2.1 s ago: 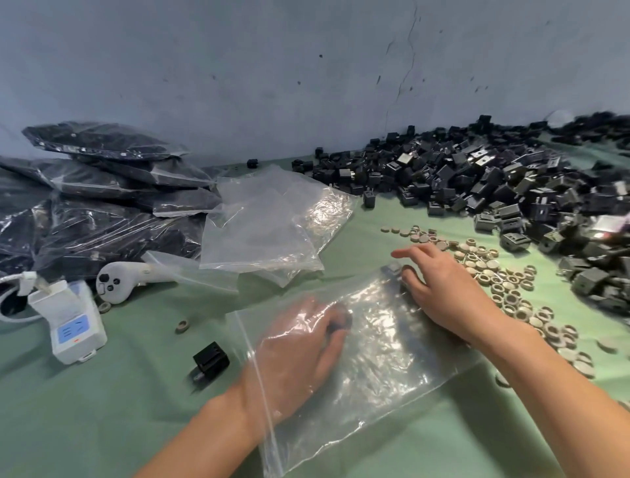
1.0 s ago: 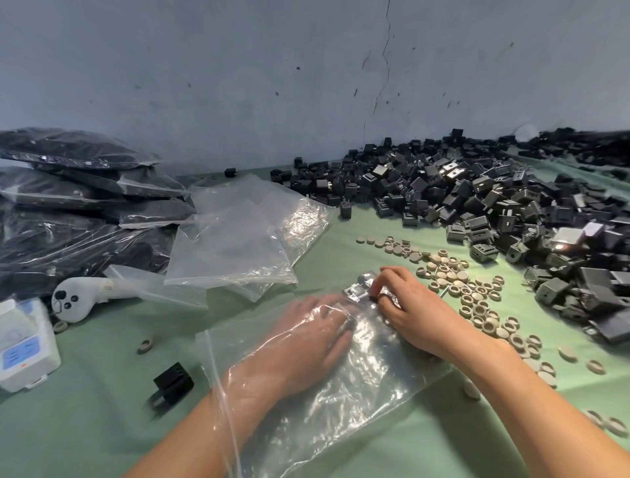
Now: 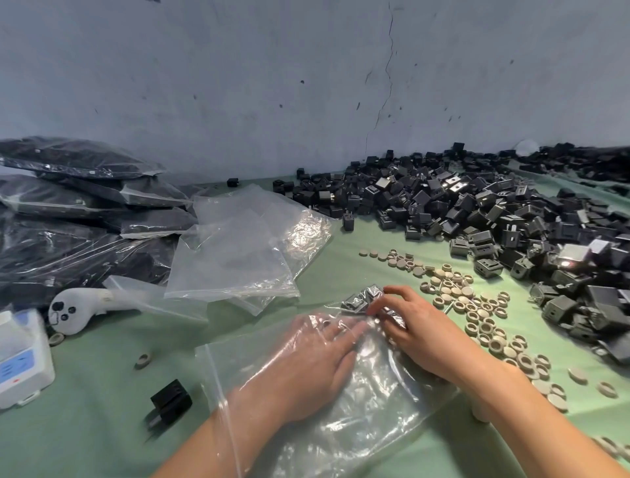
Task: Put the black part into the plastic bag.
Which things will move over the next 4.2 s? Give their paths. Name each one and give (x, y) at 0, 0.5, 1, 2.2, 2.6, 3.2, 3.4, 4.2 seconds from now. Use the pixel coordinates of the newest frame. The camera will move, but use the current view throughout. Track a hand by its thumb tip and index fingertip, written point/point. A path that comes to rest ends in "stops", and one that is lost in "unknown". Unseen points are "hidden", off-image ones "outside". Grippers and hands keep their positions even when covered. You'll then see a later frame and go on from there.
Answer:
black charger block: (170, 403) (170, 403) (169, 404) hidden hidden (360, 310) stops
left hand: (360, 352)/(376, 318) (348, 344)/(358, 311) (161, 353)/(181, 366) unknown
right hand: (375, 318)/(365, 314) (375, 320)/(362, 310) (369, 319)/(361, 305) (266, 369)/(229, 345) (299, 341)/(261, 313) (398, 303)/(388, 286) stops

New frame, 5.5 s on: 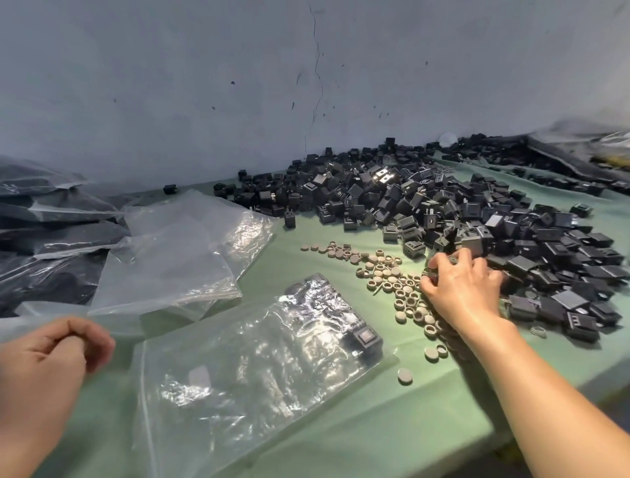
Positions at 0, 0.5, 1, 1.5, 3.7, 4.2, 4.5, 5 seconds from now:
clear zip bag being filled: (256, 370) (256, 370) (256, 370) (256, 370) (264, 363) (258, 374) (267, 360) (275, 360)
handful of black chargers: hidden (434, 264) (352, 265) (273, 312) (187, 370) (284, 281) (371, 287) (364, 292)
black charger block: hidden hidden hidden (250, 309) hidden (259, 362) (286, 344) (320, 314)
left hand: (90, 345)/(111, 348) (93, 344)/(126, 327) (172, 317)/(196, 306) (255, 330)/(254, 290) (195, 390)/(211, 382) (260, 368)/(264, 351) (287, 351)/(291, 336) (305, 319)/(291, 329)
right hand: (426, 277)/(442, 264) (411, 255)/(431, 271) (357, 235)/(328, 233) (263, 263)/(255, 296) (150, 381)/(168, 373) (248, 287)/(248, 289) (347, 295)/(351, 290) (335, 294)/(341, 292)

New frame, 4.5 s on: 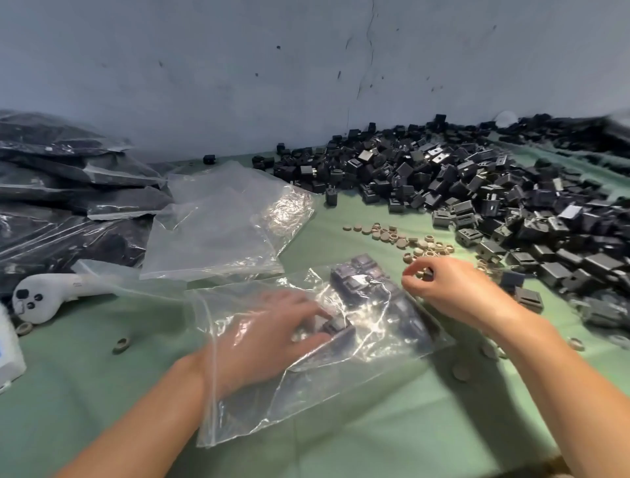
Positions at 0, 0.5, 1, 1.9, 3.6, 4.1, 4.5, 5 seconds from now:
clear zip bag being filled: (315, 340) (319, 341) (315, 344) (313, 375) (310, 360) (307, 348) (303, 343) (304, 341)
handful of black chargers: (425, 275) (417, 279) (417, 248) (279, 377) (387, 260) hidden hidden hidden
black charger block: (335, 325) (369, 298) (370, 297) (370, 297) hidden hidden hidden hidden
black charger block: hidden hidden hidden hidden (341, 339) (403, 319) (420, 312) (439, 306)
left hand: (337, 333)/(339, 318) (353, 302)/(339, 311) (327, 307)/(329, 318) (234, 346)/(223, 308) (341, 359)/(348, 317) (359, 332)/(378, 305) unknown
right hand: (398, 281)/(401, 276) (386, 279)/(390, 277) (396, 250)/(390, 231) (242, 326)/(225, 316) (355, 252)/(341, 248) (433, 296)/(426, 305) (424, 301)/(422, 307) (425, 301)/(423, 310)

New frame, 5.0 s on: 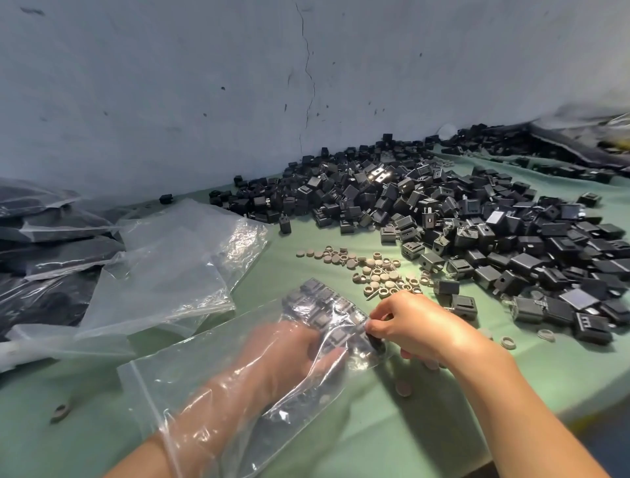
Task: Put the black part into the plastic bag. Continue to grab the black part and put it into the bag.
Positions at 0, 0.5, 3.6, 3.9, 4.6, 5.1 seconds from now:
clear zip bag being filled: (251, 379) (258, 380) (264, 372) (263, 377) (292, 355) (321, 333)
black charger block: (340, 336) (335, 355) (335, 355) (335, 355) hidden hidden
left hand: (346, 347)/(308, 360) (215, 386)/(213, 392) unknown
right hand: (366, 321)/(367, 329) (317, 285)/(315, 254) (161, 383)/(120, 358) (240, 307)/(220, 273) (265, 300)/(268, 277) (337, 229)/(326, 216)

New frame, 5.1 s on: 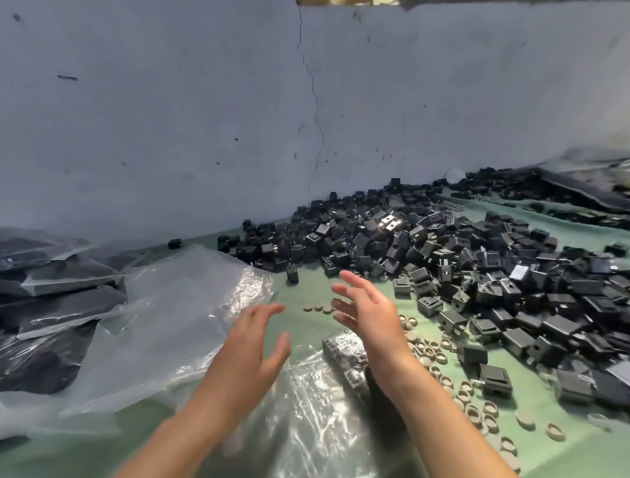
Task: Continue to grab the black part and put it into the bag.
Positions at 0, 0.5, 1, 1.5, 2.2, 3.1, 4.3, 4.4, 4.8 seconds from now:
few black chargers: hidden hidden (358, 267) (312, 277) (349, 312) (371, 264) (238, 309) (188, 320) (133, 350)
left hand: (292, 335)/(288, 305) (368, 275)/(363, 237) (363, 271)/(357, 252) (326, 267)/(317, 263) (366, 325)/(366, 311) (369, 280)/(379, 265) (238, 295)/(242, 286) (189, 302)/(195, 293) (138, 324)/(146, 312)
right hand: (349, 288)/(337, 272) (409, 293)/(396, 283) (410, 293)/(397, 281) (390, 304)/(380, 293) (385, 300)/(378, 290) (406, 300)/(397, 288) (384, 300)/(385, 284) (376, 299)/(378, 280) (353, 279)/(360, 272)

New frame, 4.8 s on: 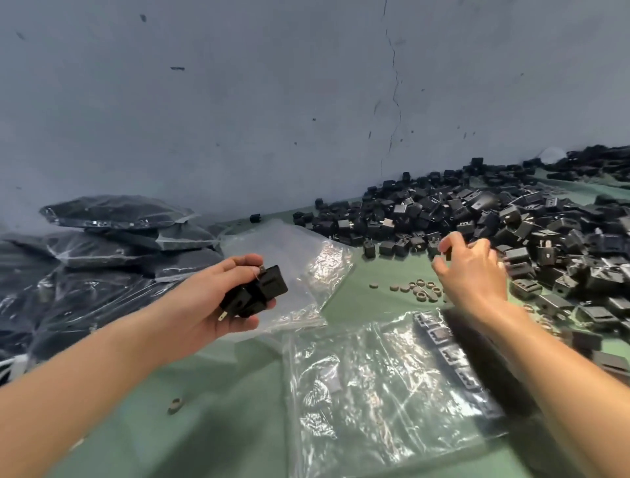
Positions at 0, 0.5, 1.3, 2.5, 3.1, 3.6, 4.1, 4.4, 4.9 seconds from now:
clear zip bag being filled: (394, 394) (394, 394) (394, 394) (415, 384) (407, 391) (408, 407) (402, 405) (399, 412) (405, 410)
few black chargers: (254, 293) (358, 304) hidden hidden hidden hidden hidden hidden hidden
handful of black chargers: (453, 252) (388, 319) (395, 349) (423, 337) (435, 334) (442, 334) (448, 322) (465, 319) (486, 321)
black charger block: hidden hidden (232, 361) (319, 382) (326, 377) (332, 373) (365, 339) (375, 333) (383, 331)
left hand: (258, 272)/(263, 263) (384, 326)/(393, 305) (252, 355)/(241, 348) (318, 368)/(311, 391) (327, 390)/(309, 410) (334, 414)/(339, 399) (366, 375)/(369, 354) (372, 374)/(365, 349) (371, 349)/(375, 334)
right hand: (440, 254)/(448, 248) (362, 313)/(340, 305) (391, 315)/(366, 311) (419, 306)/(389, 305) (433, 305)/(402, 305) (441, 304)/(410, 300) (444, 297)/(417, 293) (460, 297)/(435, 288) (483, 300)/(459, 291)

